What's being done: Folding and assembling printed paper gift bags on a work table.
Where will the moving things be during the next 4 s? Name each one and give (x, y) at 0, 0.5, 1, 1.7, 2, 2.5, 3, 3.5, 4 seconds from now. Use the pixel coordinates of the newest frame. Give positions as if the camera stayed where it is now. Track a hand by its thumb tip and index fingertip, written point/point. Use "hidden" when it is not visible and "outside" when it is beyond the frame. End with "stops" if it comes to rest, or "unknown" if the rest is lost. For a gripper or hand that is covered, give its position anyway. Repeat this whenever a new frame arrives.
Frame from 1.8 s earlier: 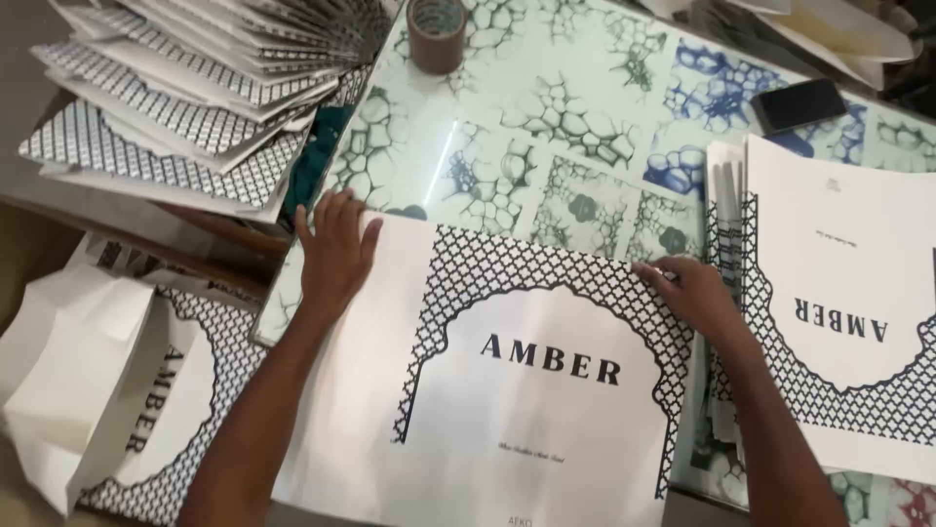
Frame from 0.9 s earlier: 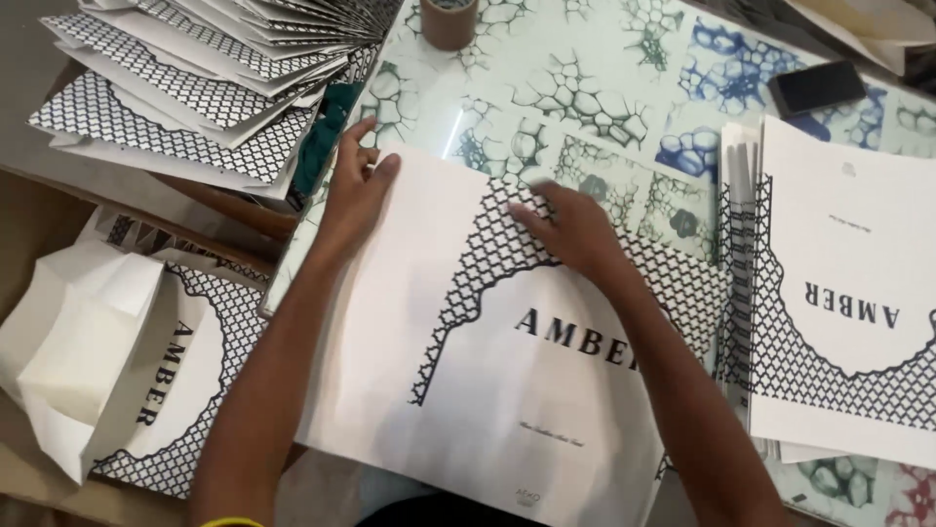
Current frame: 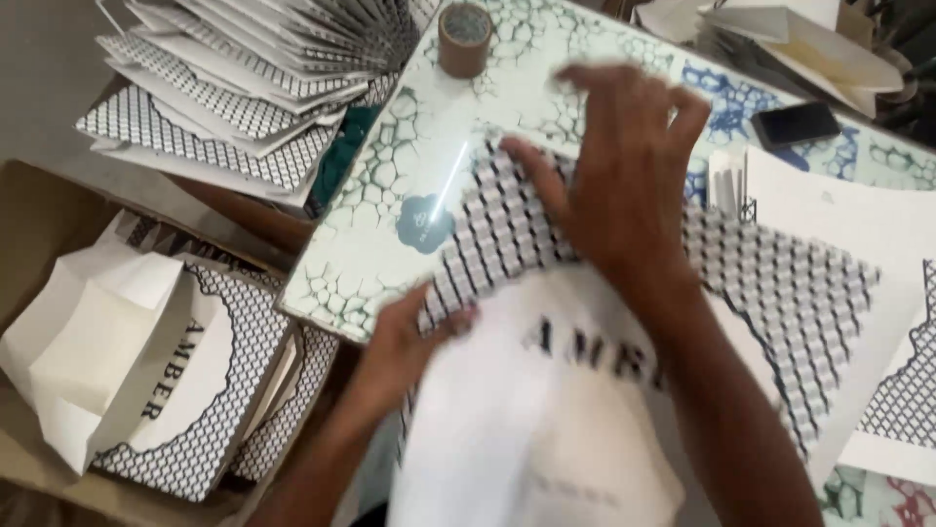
white AMBER paper bag with black lattice print: (600, 366) (491, 292) (492, 295) (487, 294) (486, 299) (487, 287) (497, 289) (495, 281) (520, 275)
left hand: (473, 315)/(471, 290) (373, 242)/(361, 207) (396, 223)/(390, 184) (415, 196)/(419, 149) (412, 202)/(412, 152) (410, 189)/(385, 146) (385, 331)/(358, 284) (377, 250)/(376, 252) (416, 227)/(400, 229)
right hand: (513, 150)/(554, 103) (594, 263)/(645, 234) (576, 289)/(625, 256) (576, 237)/(630, 199) (576, 240)/(630, 201) (569, 342)/(630, 309) (573, 346)/(640, 317) (589, 325)/(648, 304) (619, 323)/(624, 344)

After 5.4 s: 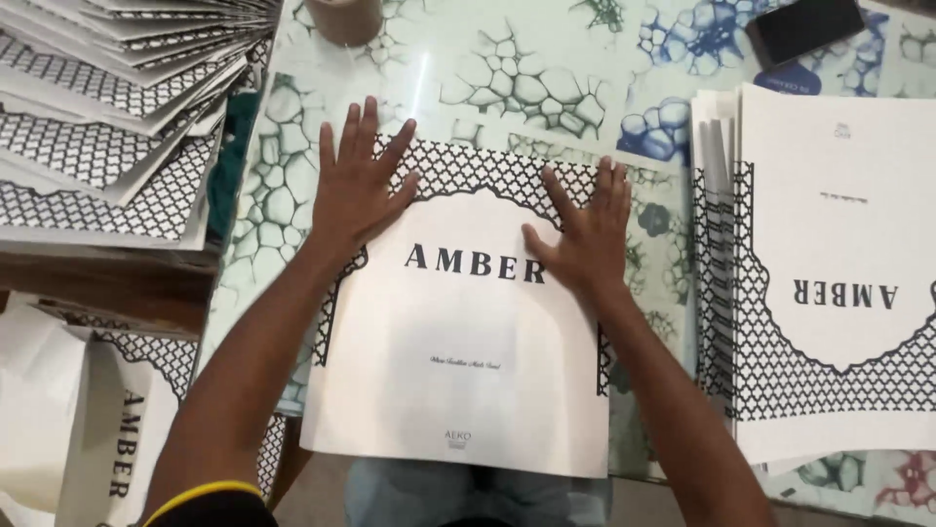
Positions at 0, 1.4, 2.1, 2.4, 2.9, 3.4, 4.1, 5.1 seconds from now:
white AMBER paper bag with black lattice print: (468, 307) (491, 299) (494, 301) (491, 294) (487, 297) (467, 304) (472, 325) (488, 423)
left hand: (417, 176)/(411, 119) (493, 397)/(454, 339) (374, 352)/(336, 297) (392, 352)/(377, 270) (421, 221)/(467, 218) (510, 222)/(525, 224) (531, 339)/(474, 326) (477, 239)/(527, 135)
right hand: (528, 232)/(546, 171) (473, 327)/(496, 216) (478, 357)/(492, 231) (479, 323)/(497, 204) (486, 298)/(513, 175) (453, 399)/(467, 285) (566, 330)/(579, 269) (523, 267)/(514, 253)

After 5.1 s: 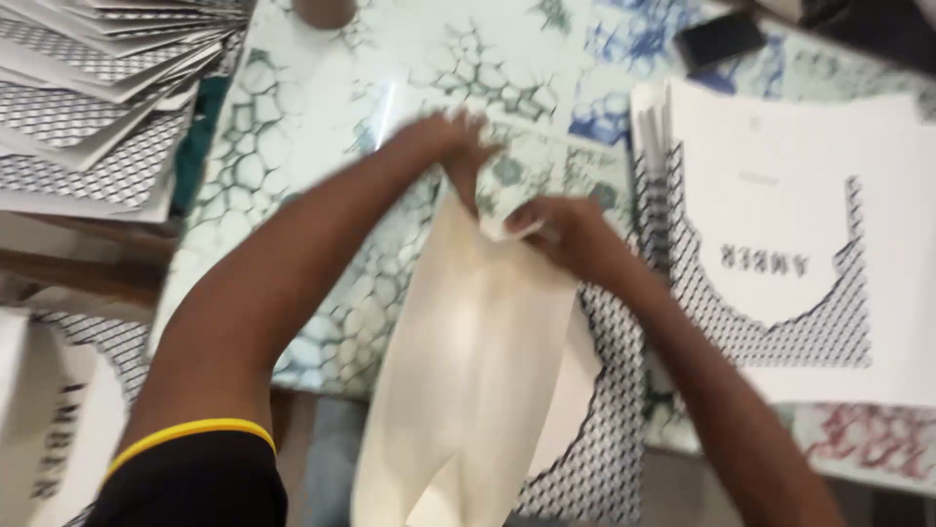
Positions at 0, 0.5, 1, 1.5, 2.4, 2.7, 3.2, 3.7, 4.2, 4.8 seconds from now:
white AMBER paper bag with black lattice print: (497, 388) (502, 362) (516, 377) (516, 383) (478, 363) (470, 366) (456, 345) (456, 318) (484, 275) (508, 278)
left hand: (475, 226)/(510, 140) (469, 270)/(530, 210) (497, 212)/(514, 197) (474, 222)/(474, 212) (469, 297)/(499, 237) (486, 282)/(508, 235) (471, 270)/(477, 215) (482, 255)/(478, 194) (434, 375)/(450, 360) (437, 413)/(462, 357)
right hand: (523, 240)/(515, 227) (526, 254)/(516, 246) (529, 248)/(521, 231) (524, 237)/(538, 226) (524, 211)/(528, 207) (516, 225)/(521, 217) (523, 244)/(530, 212) (518, 323)/(512, 305) (526, 329)/(498, 303) (466, 387)/(536, 324)

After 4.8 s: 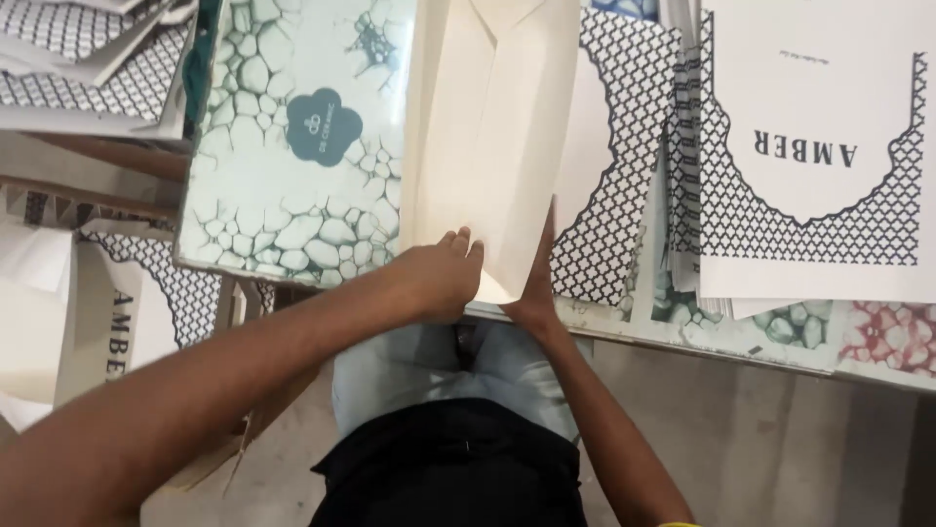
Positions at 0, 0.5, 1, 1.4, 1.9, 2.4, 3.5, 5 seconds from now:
white AMBER paper bag with black lattice print: (519, 154) (491, 157) (507, 159) (498, 149) (498, 168) (489, 167) (490, 227) (468, 216)
left hand: (447, 289)/(472, 238) (425, 303)/(423, 291) (414, 299)/(413, 298) (414, 262)/(421, 189) (447, 248)/(457, 199) (471, 260)/(472, 212) (463, 152)/(459, 68) unknown
right hand: (476, 266)/(547, 202) (476, 306)/(485, 308) (489, 299)/(489, 302) (469, 246)/(490, 197) (466, 251)/(477, 201) (485, 214)/(487, 169) (484, 158)/(508, 86) (471, 135)/(532, 68)

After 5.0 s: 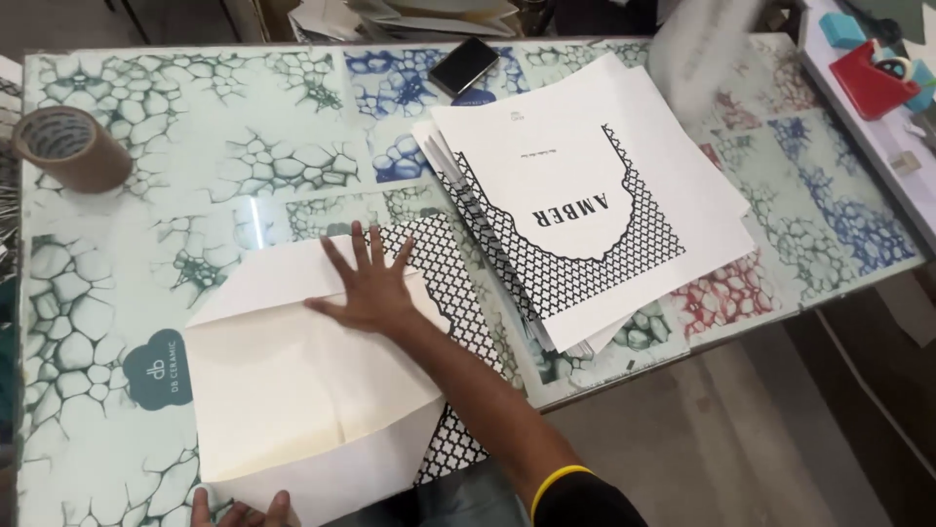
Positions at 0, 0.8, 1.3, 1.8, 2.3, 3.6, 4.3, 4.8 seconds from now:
white AMBER paper bag with black lattice print: (336, 373) (364, 356) (364, 349) (389, 355) (365, 340) (326, 373) (347, 353) (330, 337)
right hand: (306, 304)/(336, 232) (259, 306)/(253, 264) (282, 306)/(259, 277) (307, 288)/(307, 245) (303, 262)/(297, 232) (361, 261)/(355, 235) (359, 250)/(349, 228) (306, 313)/(305, 256)

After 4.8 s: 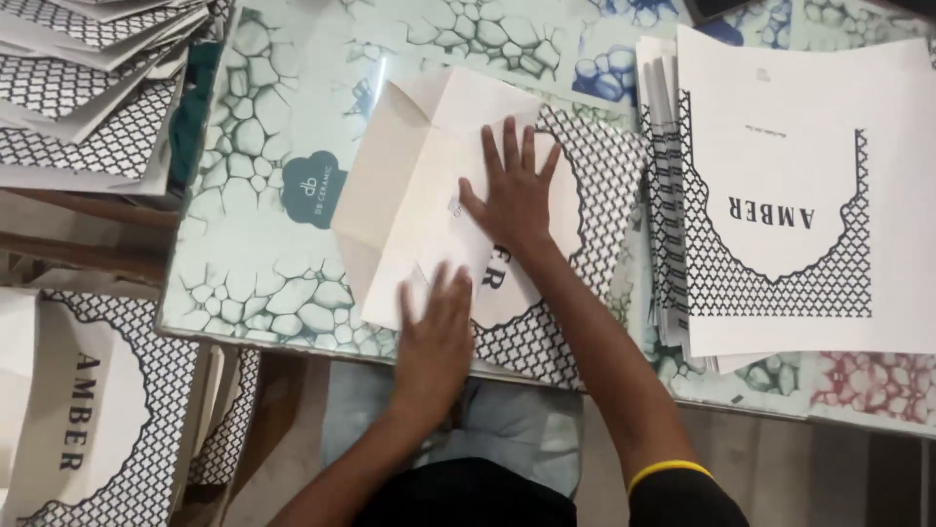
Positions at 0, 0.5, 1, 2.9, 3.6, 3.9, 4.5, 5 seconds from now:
white AMBER paper bag with black lattice print: (490, 227) (481, 230) (477, 238) hidden hidden (137, 370) stops
left hand: (466, 323)/(468, 276) (500, 295)/(489, 240) (509, 299)/(491, 241) unknown
right hand: (461, 188)/(487, 130) (462, 168)/(514, 105) (456, 162)/(506, 102) (668, 246)/(717, 210) (624, 287)/(703, 249) (632, 298)/(697, 255) (689, 324)/(757, 271) (715, 300)/(782, 267)

